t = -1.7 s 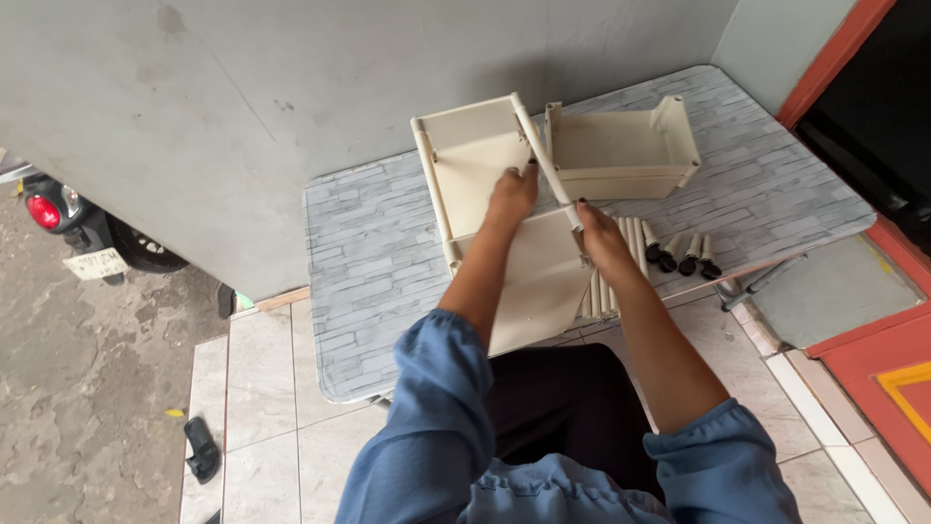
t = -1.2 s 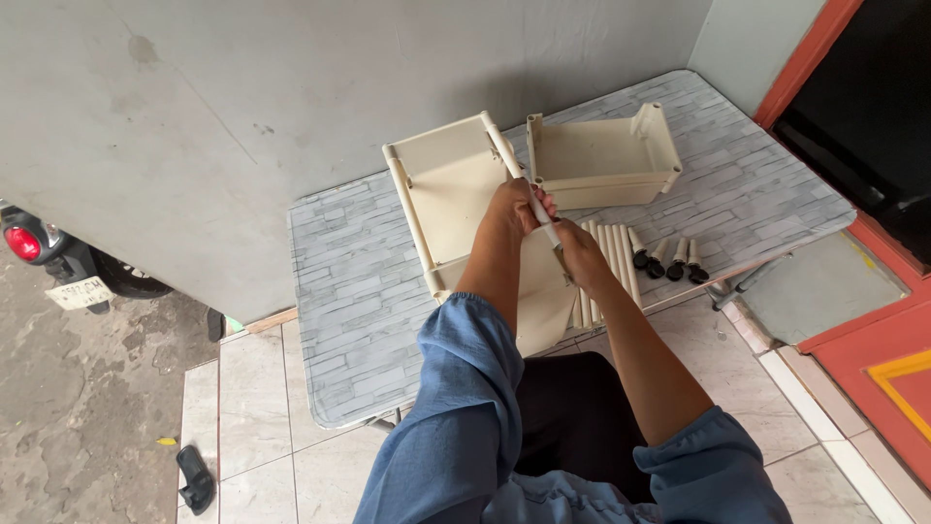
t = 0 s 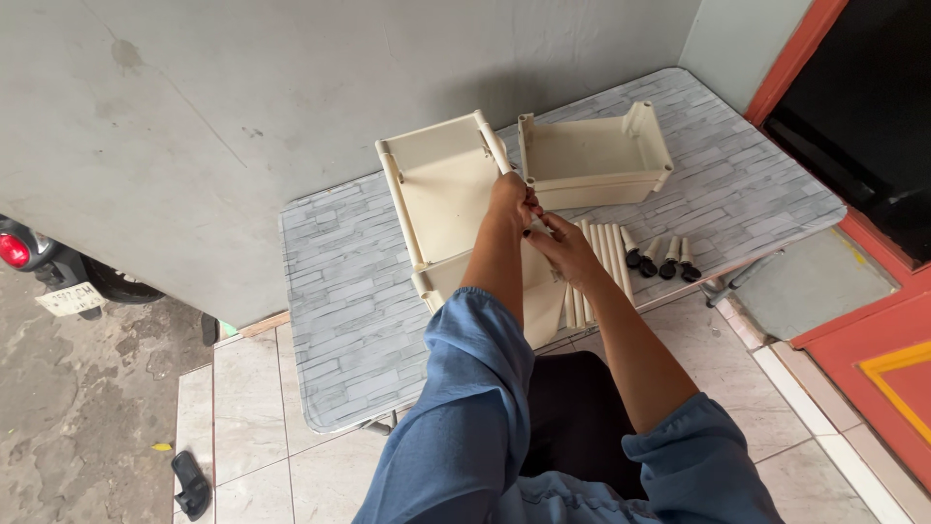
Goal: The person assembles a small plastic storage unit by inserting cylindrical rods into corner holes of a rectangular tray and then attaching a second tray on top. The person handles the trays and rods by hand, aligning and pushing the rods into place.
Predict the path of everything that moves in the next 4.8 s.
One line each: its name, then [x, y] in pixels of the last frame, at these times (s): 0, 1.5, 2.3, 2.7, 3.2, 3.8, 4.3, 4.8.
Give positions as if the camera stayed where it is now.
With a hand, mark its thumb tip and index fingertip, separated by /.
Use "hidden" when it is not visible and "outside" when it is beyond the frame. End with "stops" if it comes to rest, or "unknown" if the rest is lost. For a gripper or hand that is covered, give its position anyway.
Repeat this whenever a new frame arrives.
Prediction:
cream plastic tray: [529, 291] [517, 304] [641, 330] [713, 327] [673, 257] [632, 125] [588, 113] [585, 134]
cream plastic tray: [444, 186] [431, 173] [422, 169] stops
cream plastic rod: [402, 208] [385, 196] [375, 192] stops
cream plastic rod: [506, 172] [493, 169] [482, 163] stops
cream plastic rod: hidden [490, 236] [492, 260] stops
left hand: [516, 185]/[524, 184] [481, 157]/[479, 175] [492, 226]/[508, 226] [557, 279]/[542, 267] [545, 276]/[556, 278] [539, 196]/[532, 183] [525, 182]/[510, 172] [526, 184]/[511, 177]
right hand: [529, 234]/[526, 231] [547, 243]/[545, 244] [744, 259]/[726, 250] [883, 264]/[852, 249] [820, 192]/[811, 180] [727, 168]/[729, 160] [661, 152]/[671, 143] [660, 162]/[664, 159]

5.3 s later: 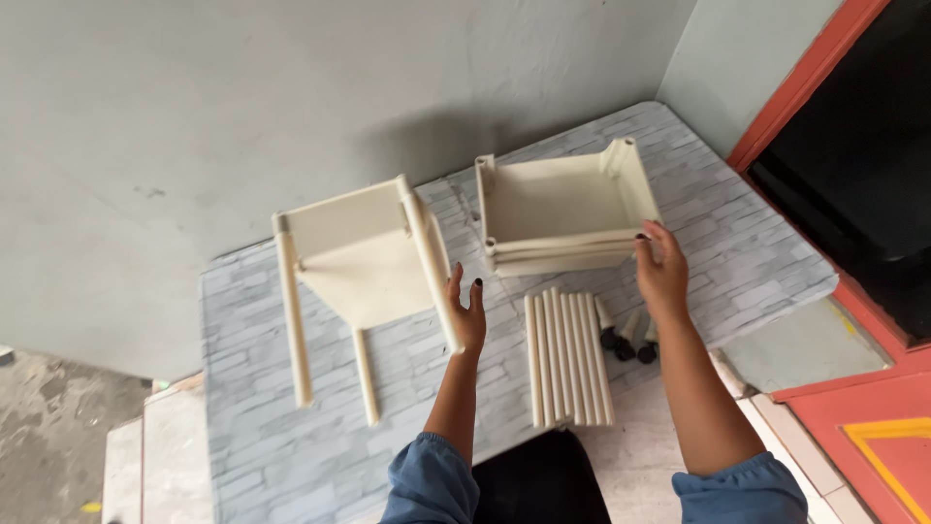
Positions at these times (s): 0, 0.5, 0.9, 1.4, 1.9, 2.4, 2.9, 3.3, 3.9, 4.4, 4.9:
cream plastic tray: [356, 256] [356, 256] [382, 256] [364, 299] [369, 321] [355, 377] [367, 353] stops
cream plastic rod: [294, 320] [294, 320] [308, 333] [307, 473] [406, 465] [386, 521] [380, 505] [382, 500] outside [388, 517] [483, 417]
cream plastic rod: [435, 274] [445, 264] [456, 293] [468, 377] [472, 292] [403, 316] [421, 287] [420, 290] [421, 284] stops
cream plastic rod: [463, 334] [463, 334] [466, 335] [458, 325] [461, 287] [442, 314] [450, 300] [451, 302] [454, 296] stops
cream plastic rod: [367, 376] [367, 376] [369, 379] [349, 369] [392, 422] [423, 467] [431, 447] [441, 450] [445, 442] [453, 445] [452, 445]
left hand: [478, 283]/[459, 265] [414, 349]/[399, 329] [288, 371]/[306, 339] [333, 451]/[348, 406] [304, 468]/[295, 431] [313, 396]/[337, 404] [304, 405]/[331, 422] [301, 410]/[329, 427] [309, 403]/[337, 410] [319, 403]/[345, 412] [313, 405]/[332, 407]
right hand: [638, 238]/[642, 225] [484, 271]/[476, 265] [483, 311]/[471, 297] [509, 411]/[498, 377] [488, 429]/[476, 409] [474, 456]/[456, 436] [422, 458]/[452, 435] [426, 449]/[446, 445] [430, 455]/[466, 434] [451, 440]/[476, 449] [535, 405]/[542, 388]

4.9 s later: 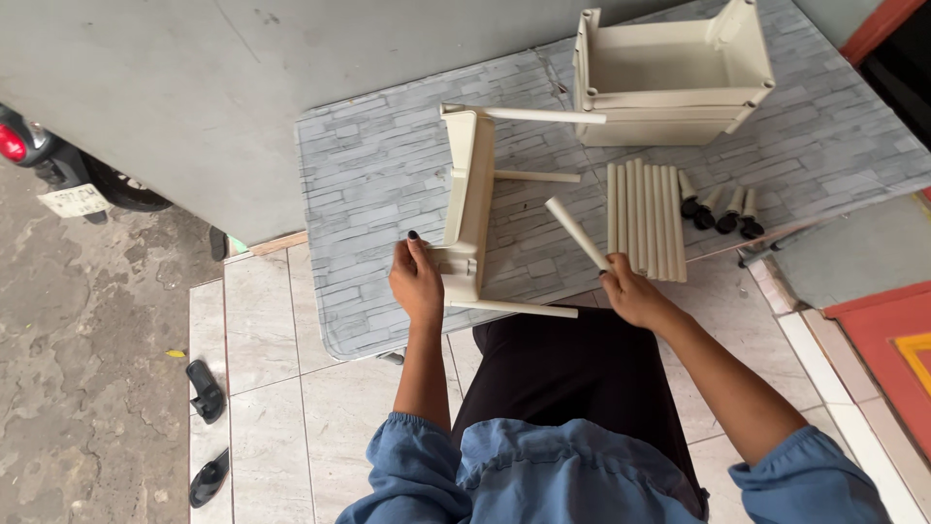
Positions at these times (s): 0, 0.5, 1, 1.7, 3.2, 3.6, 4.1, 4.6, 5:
cream plastic tray: [465, 201] [470, 188] [471, 185] [472, 184] [451, 179] [457, 191] stops
cream plastic rod: [582, 237] [610, 219] [599, 203] [593, 217] stops
cream plastic rod: [543, 115] [547, 112] [545, 111] [546, 109] [494, 227] [504, 239] stops
cream plastic rod: [537, 176] [539, 171] [537, 168] [539, 169] [555, 114] [555, 120] stops
cream plastic rod: [519, 307] [525, 304] [524, 298] [515, 303] hidden [529, 225] [534, 224] stops
left hand: [413, 235]/[423, 247] [481, 221]/[459, 227] [478, 217]/[462, 236] [478, 215]/[462, 234] [455, 283]/[452, 278] [418, 155]/[424, 167] [442, 174]/[436, 201] stops
right hand: [603, 275]/[609, 265] [604, 249]/[614, 243] [589, 243]/[598, 218] [529, 313]/[534, 302] [544, 258]/[542, 224] [542, 265]/[572, 248] [545, 263]/[561, 267] [544, 265]/[560, 282] [547, 270]/[583, 254]

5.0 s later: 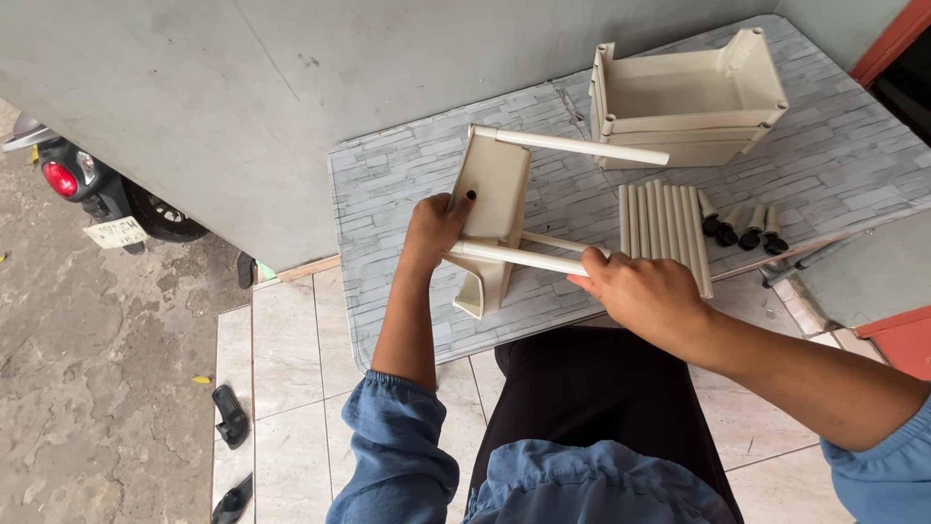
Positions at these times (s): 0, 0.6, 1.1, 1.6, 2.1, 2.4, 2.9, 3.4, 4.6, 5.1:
cream plastic rod: [531, 259] [586, 263] [626, 245] [633, 236] [621, 230] [621, 238] stops
cream plastic rod: [580, 147] [562, 132] [571, 137] [572, 141] [574, 143] [574, 145] [569, 143] [578, 222] [537, 307] [548, 315]
cream plastic rod: [561, 243] [565, 236] [562, 236] [558, 232] [559, 232] [558, 234] [554, 225] [578, 174] [560, 154] [563, 156]
left hand: [469, 195]/[466, 220] [452, 192]/[452, 216] [463, 189]/[459, 214] [464, 190]/[463, 212] [466, 191]/[465, 211] [467, 194]/[466, 217] [457, 201]/[460, 221] [465, 269]/[467, 278] [466, 247]/[465, 275] [467, 252]/[464, 280]
right hand: [573, 285]/[608, 269] [638, 278]/[658, 303] [632, 266]/[632, 268] [629, 265]/[643, 262] [609, 265]/[630, 249] [598, 272]/[622, 250] [656, 214]/[663, 208] [647, 201]/[626, 203] [533, 318]/[554, 317] [537, 310]/[563, 335]

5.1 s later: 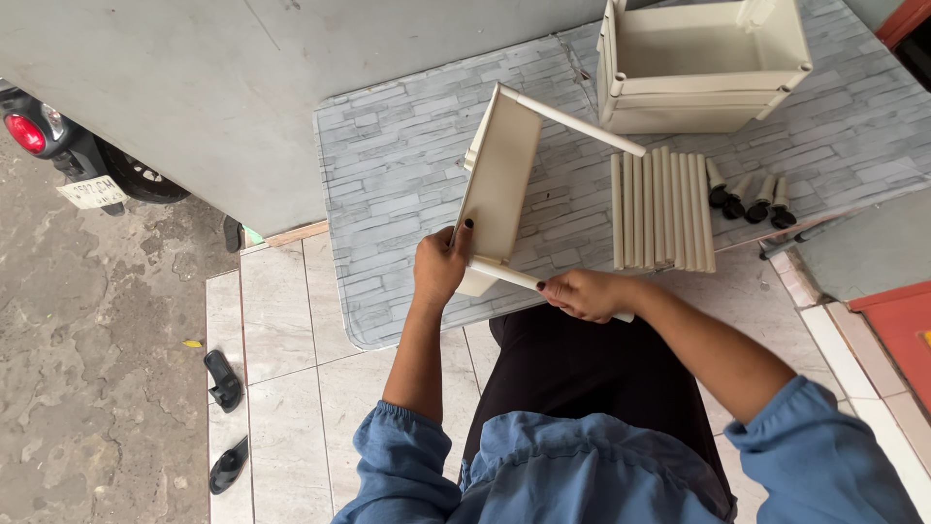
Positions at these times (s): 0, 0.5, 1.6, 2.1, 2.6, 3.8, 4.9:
cream plastic tray: [499, 189] [497, 186] [501, 186] [510, 188] [510, 191] [508, 185] [535, 206]
cream plastic rod: [550, 288] [541, 269] [599, 234] [563, 228] [590, 215] [618, 212] [618, 212]
cream plastic rod: [573, 121] [570, 117] [570, 110] [583, 119] [582, 121] [618, 109] [591, 261]
left hand: [468, 224]/[465, 252] [469, 221]/[470, 243] [478, 224]/[478, 247] [488, 227]/[487, 257] [486, 231]/[487, 257] [486, 272]/[485, 273] [505, 214]/[513, 225]
right hand: [540, 285]/[566, 310] [542, 282]/[565, 279] [617, 235]/[610, 232] [563, 258]/[564, 232] [596, 248]/[593, 223] [708, 118]/[684, 121] [607, 288]/[626, 255]

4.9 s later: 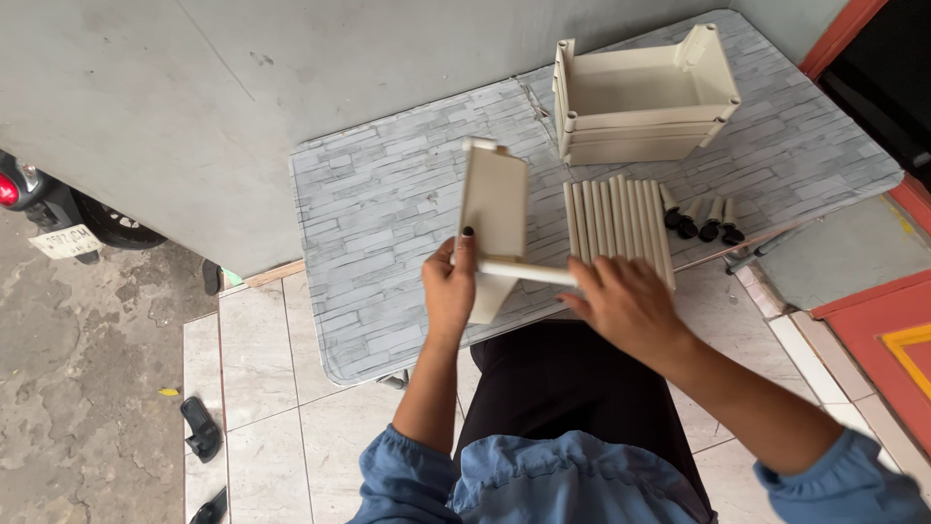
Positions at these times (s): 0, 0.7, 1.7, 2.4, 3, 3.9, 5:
cream plastic tray: [495, 226] [513, 230] [474, 229] [483, 226] [480, 266] [482, 275] [477, 285]
cream plastic rod: [550, 274] [564, 303] [577, 253] [570, 243] hidden hidden hidden
left hand: [467, 235]/[477, 245] [478, 252]/[488, 276] [440, 239]/[453, 246] [452, 237]/[465, 250] [528, 316]/[516, 327] [528, 331]/[512, 325] [548, 334]/[522, 275]
right hand: [566, 298]/[581, 266] [573, 296]/[601, 326] [569, 260]/[579, 251] [559, 249]/[566, 230] [595, 278]/[579, 271] [574, 274]/[584, 254] [567, 310]/[579, 301]

